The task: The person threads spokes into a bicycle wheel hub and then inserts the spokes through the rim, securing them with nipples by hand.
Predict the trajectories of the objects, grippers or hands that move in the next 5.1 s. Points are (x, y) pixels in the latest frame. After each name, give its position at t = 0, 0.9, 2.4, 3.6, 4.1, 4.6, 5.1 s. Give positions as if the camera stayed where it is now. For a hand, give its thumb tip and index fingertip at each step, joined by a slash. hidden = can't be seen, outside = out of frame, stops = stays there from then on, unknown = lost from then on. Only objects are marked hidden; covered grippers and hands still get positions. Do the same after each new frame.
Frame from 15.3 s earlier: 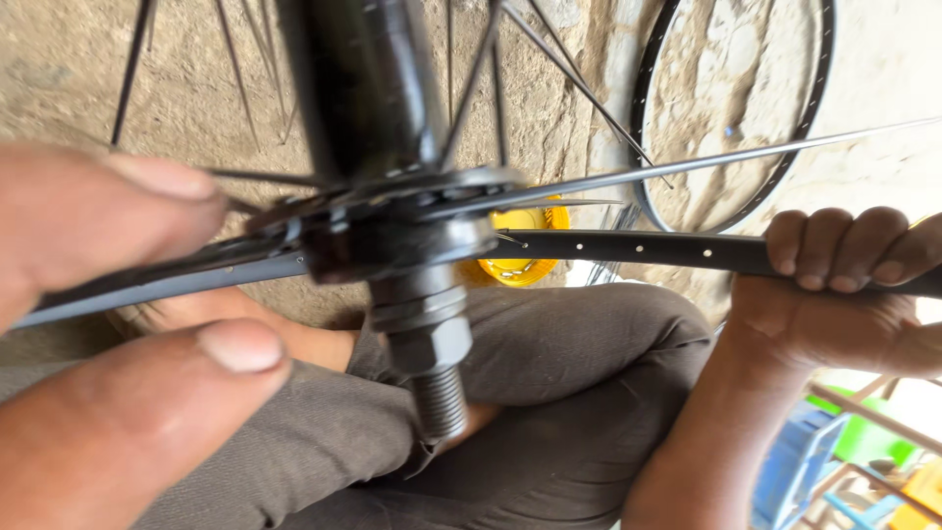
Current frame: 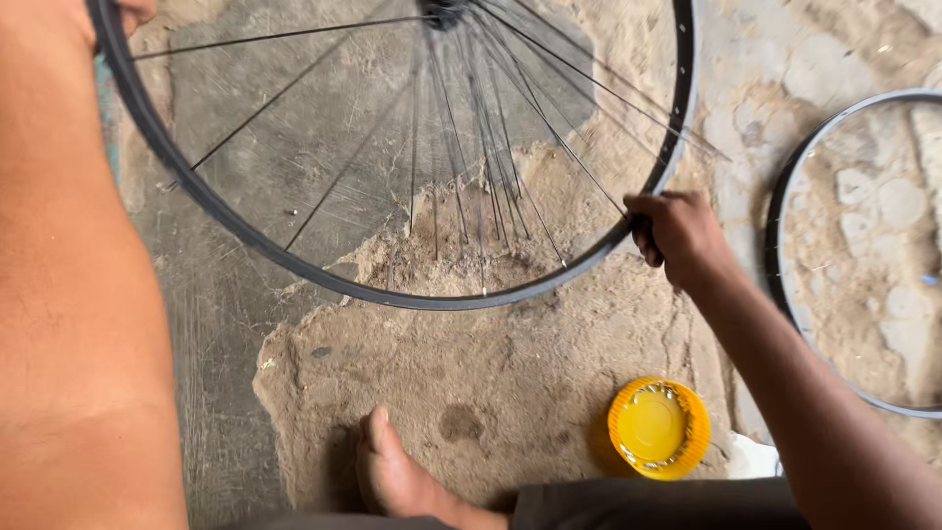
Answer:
black bicycle wheel with hub and spokes: (419, 44) (401, 41) (371, 31) (403, 218) (398, 228) (388, 215) (408, 235)
right hand: (634, 201)/(629, 226) (446, 216)/(496, 152) (431, 89)/(457, 86) (545, 406)/(502, 380) (602, 159)/(565, 152) (432, 109)/(395, 99) (429, 62)/(419, 72)

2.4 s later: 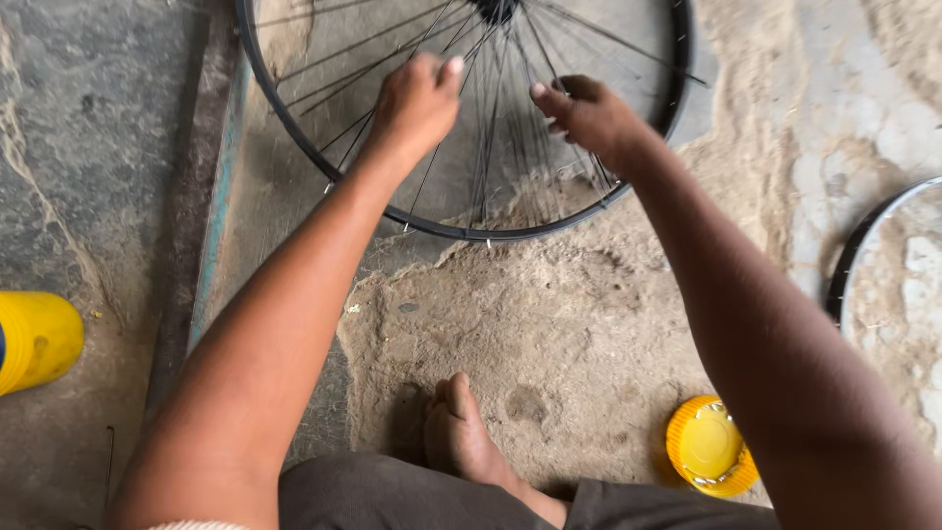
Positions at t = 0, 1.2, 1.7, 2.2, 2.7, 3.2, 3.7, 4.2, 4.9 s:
black bicycle wheel with hub and spokes: (478, 29) (513, 216) (521, 227) (513, 214) (527, 234) (504, 219) (518, 221) (518, 235) (541, 233)
left hand: (465, 64)/(445, 77) (498, 222)/(464, 238) (542, 226)/(496, 244) (547, 232)/(494, 248) (549, 243)/(503, 277) (541, 250)/(480, 262) (539, 248)/(483, 262) (558, 282)/(486, 291) (552, 268)/(499, 287)
right hand: (534, 92)/(551, 89) (678, 412)/(622, 382) (729, 180)/(686, 169) (570, 117)/(535, 104) (568, 70)/(554, 79) (584, 187)/(570, 140) (639, 162)/(628, 180) (543, 207)/(541, 188) (602, 224)/(596, 209)

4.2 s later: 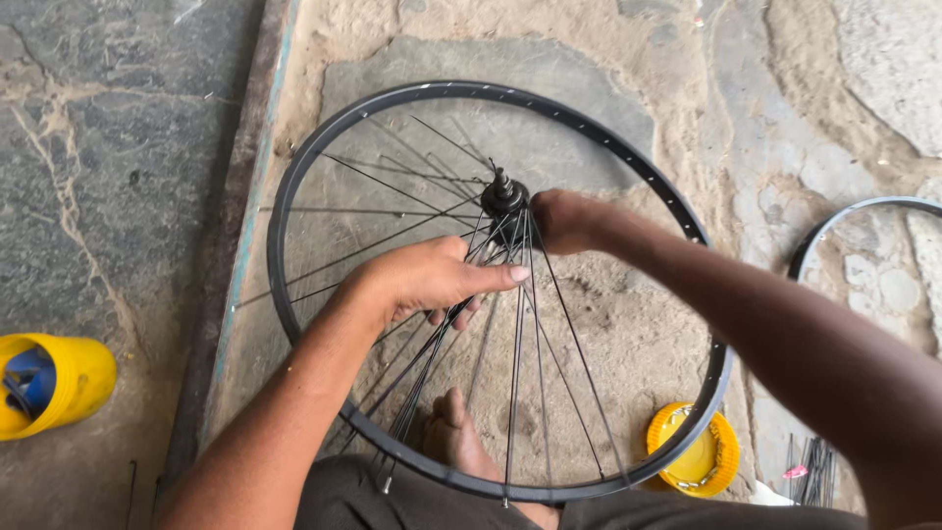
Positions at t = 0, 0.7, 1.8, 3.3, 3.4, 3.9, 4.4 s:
black bicycle wheel with hub and spokes: (503, 258) (523, 259) (547, 250) (634, 409) (638, 414) (628, 322) (676, 409)
left hand: (526, 272)/(478, 293) (520, 260)/(487, 287) (541, 271)/(483, 275) (650, 343)/(602, 352) (653, 339)/(600, 350) (682, 296)/(607, 285) (742, 320)/(661, 304)
right hand: (525, 243)/(524, 229) (578, 260)/(573, 249) (605, 212)/(600, 208) (675, 341)/(663, 284) (754, 384)/(738, 311) (695, 497)/(817, 406) (716, 364)/(792, 304)

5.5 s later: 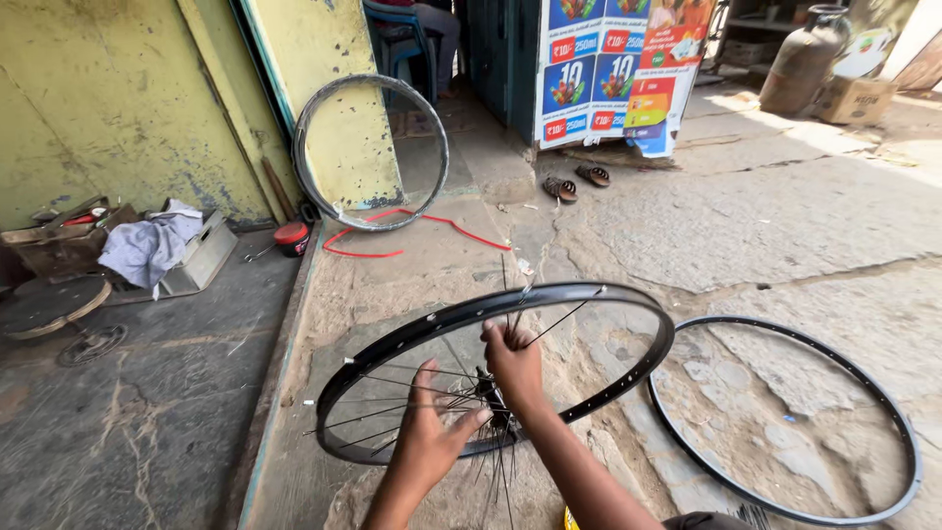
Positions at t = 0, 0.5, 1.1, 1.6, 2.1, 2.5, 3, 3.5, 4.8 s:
black bicycle wheel with hub and spokes: (493, 386) (468, 373) (511, 377) (498, 383) (495, 371) (499, 360) (493, 348) (506, 339) (489, 336)
left hand: (482, 414)/(433, 362) (471, 363)/(449, 321) (514, 377)/(509, 339) (500, 360)/(492, 341) (490, 349)/(490, 339) (487, 347)/(482, 326) (472, 357)/(457, 319) (504, 433)/(480, 410) (452, 349)/(451, 317)
right hand: (491, 324)/(486, 341) (475, 368)/(495, 319) (497, 405)/(521, 336) (500, 435)/(514, 379) (519, 414)/(536, 377) (466, 404)/(496, 350) (480, 361)/(474, 330) (475, 352)/(483, 337) (469, 379)/(502, 325)

